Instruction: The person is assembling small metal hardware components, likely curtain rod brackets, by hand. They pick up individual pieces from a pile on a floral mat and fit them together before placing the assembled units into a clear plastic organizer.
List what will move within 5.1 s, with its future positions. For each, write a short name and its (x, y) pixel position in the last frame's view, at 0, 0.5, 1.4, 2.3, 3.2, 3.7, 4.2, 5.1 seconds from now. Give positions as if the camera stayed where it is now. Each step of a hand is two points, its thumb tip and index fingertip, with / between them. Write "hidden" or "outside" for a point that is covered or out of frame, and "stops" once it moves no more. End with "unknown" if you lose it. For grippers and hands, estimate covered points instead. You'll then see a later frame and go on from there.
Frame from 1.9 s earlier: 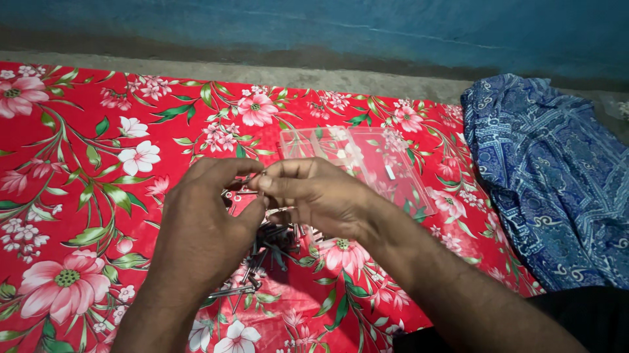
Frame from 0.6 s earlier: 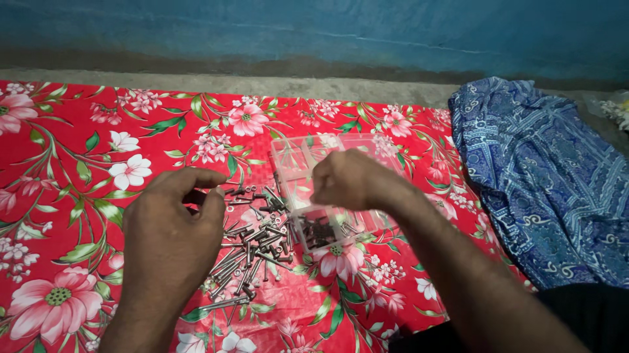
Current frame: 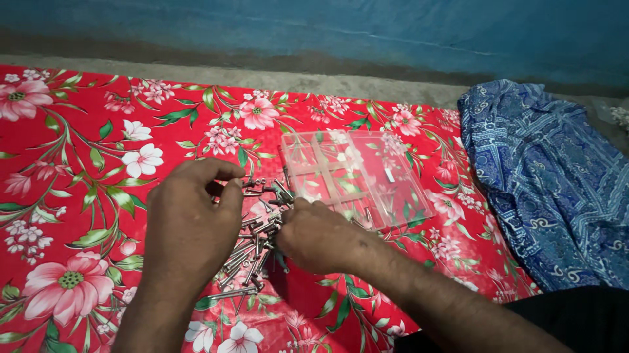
small silver bolt with washer: hidden hidden hidden (262, 179) (248, 188) (263, 178) (270, 191) (267, 195)
left hand: (232, 183)/(234, 172) (233, 184)/(235, 173) (234, 185)/(236, 177) (255, 193)/(253, 189) (253, 196)/(247, 187) (261, 200)/(249, 185) (271, 207)/(264, 168) (278, 211)/(261, 177)
right hand: (299, 253)/(300, 250) (282, 254)/(258, 258) (267, 272)/(265, 258) (266, 184)/(266, 147) (260, 197)/(249, 183) (268, 186)/(261, 183) (280, 187)/(277, 158) (274, 194)/(265, 162)

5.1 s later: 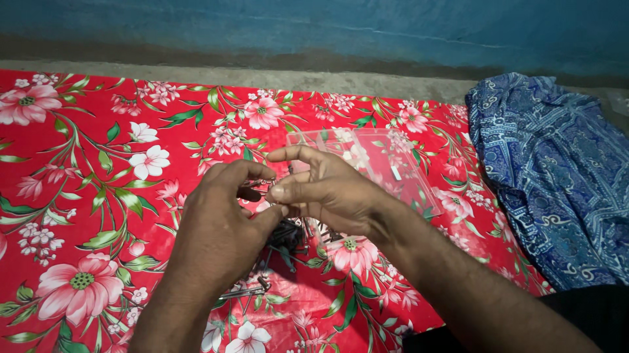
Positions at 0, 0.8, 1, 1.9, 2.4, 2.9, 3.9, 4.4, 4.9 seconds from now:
small silver bolt with washer: (272, 192) (273, 193) (270, 192) (265, 180) (273, 185) (274, 184) (280, 186) hidden hidden
left hand: (283, 208)/(266, 173) (280, 213)/(264, 171) (279, 211)/(267, 173) (258, 185)/(251, 180) (274, 201)/(265, 161) (276, 198)/(265, 164) (276, 200)/(268, 171) (255, 185)/(249, 154) (241, 181)/(238, 158)
right hand: (279, 191)/(270, 159) (281, 186)/(265, 161) (277, 188)/(261, 164) (274, 189)/(268, 183) (284, 184)/(274, 189) (282, 178)/(269, 187) (284, 172)/(277, 182) (349, 171)/(344, 168) (361, 197)/(358, 178)

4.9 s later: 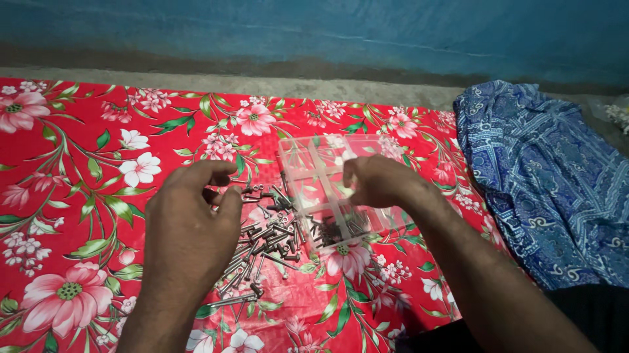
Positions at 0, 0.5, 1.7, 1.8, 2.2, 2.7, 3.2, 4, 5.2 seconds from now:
left hand: (232, 190)/(229, 167) (225, 178)/(217, 192) (228, 192)/(228, 176) (235, 200)/(234, 175) (257, 209)/(247, 171) (263, 214)/(252, 182) (260, 217)/(249, 177) (262, 208)/(252, 186) (257, 212)/(261, 171)
right hand: (353, 204)/(350, 185) (267, 258)/(243, 254) (264, 239)/(253, 221) (257, 222)/(248, 211) (267, 206)/(258, 187) (266, 200)/(263, 188) (272, 195)/(265, 182) (274, 188)/(259, 182) (274, 194)/(268, 196)

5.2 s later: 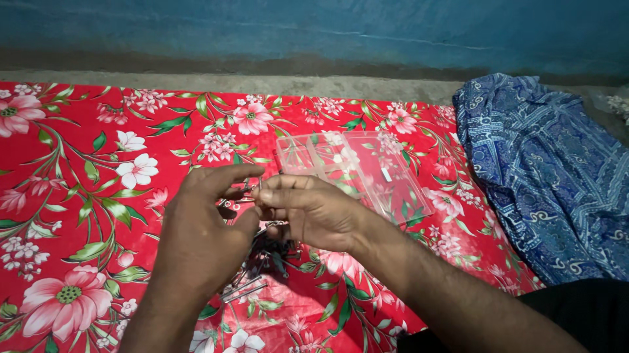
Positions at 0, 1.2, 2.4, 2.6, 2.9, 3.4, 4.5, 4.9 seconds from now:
pile of metal bolts and nuts: (263, 253) (263, 253) (263, 253) (263, 253) (263, 253) (263, 253) (249, 224) (232, 234)
left hand: (253, 210)/(255, 168) (265, 209)/(252, 175) (253, 203)/(242, 184) (250, 201)/(241, 182) (238, 196)/(234, 185) (238, 198)/(232, 188) (196, 184)/(198, 179) (190, 186)/(201, 175)
right hand: (269, 192)/(264, 194) (269, 190)/(265, 191) (322, 175)/(315, 161) (354, 188)/(356, 190) (368, 189)/(373, 192) (308, 210)/(303, 208) (236, 327)/(200, 311) (265, 251)/(236, 237)

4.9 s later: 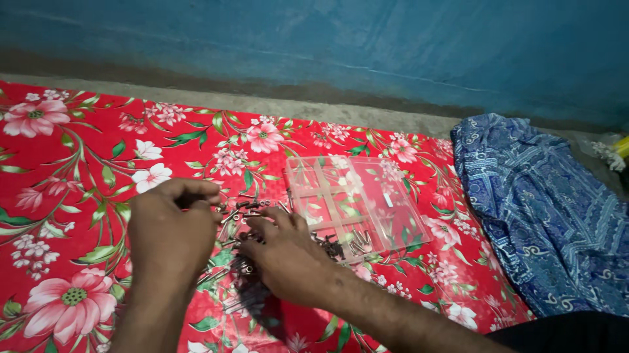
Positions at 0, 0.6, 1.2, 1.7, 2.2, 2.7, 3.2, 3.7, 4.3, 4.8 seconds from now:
pile of metal bolts and nuts: (242, 250) (243, 251) (246, 253) (248, 248) (261, 273) stops
left hand: (201, 201)/(212, 191) (201, 191)/(208, 184) (204, 193)/(213, 187) (206, 195)/(215, 190) (207, 198)/(216, 191) (222, 200)/(226, 194) (232, 201)/(233, 198) (238, 204)/(238, 192) (252, 215)/(255, 210) (262, 216)/(249, 217)
right hand: (265, 269)/(238, 253) (256, 253)/(246, 246) (279, 243)/(260, 243) (278, 244)/(265, 230) (263, 244)/(271, 237) (249, 259)/(262, 244) (239, 260)/(251, 253) (253, 228)/(246, 214) (269, 211)/(270, 209) (259, 218)/(259, 209)

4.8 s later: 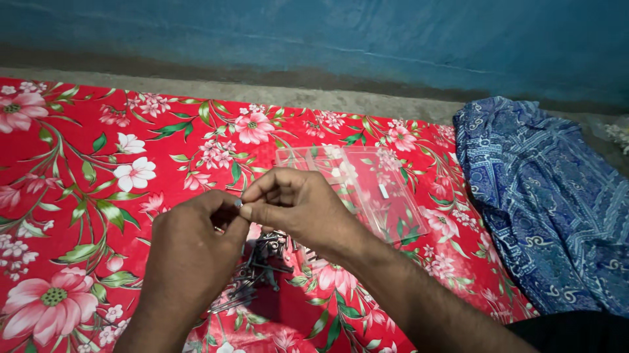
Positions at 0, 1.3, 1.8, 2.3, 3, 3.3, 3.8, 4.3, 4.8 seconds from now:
small silver bolt with washer: (239, 203) (246, 199) (254, 207) (250, 208) (253, 204) (246, 208) (247, 211) (243, 210) (262, 197)
left hand: (250, 208)/(238, 209) (231, 200)/(243, 212) (245, 205)/(246, 214) (223, 206)/(235, 199) (245, 206)/(245, 204) (236, 205)/(242, 205) (240, 205)/(238, 203) (233, 205)/(232, 197) (227, 216)/(246, 173)
right hand: (248, 210)/(248, 200) (248, 211)/(249, 201) (249, 214)/(250, 206) (248, 216)/(256, 211) (254, 212)/(263, 205) (254, 213)/(257, 204) (252, 220)/(255, 208) (255, 219)/(246, 221) (269, 205)/(259, 212)

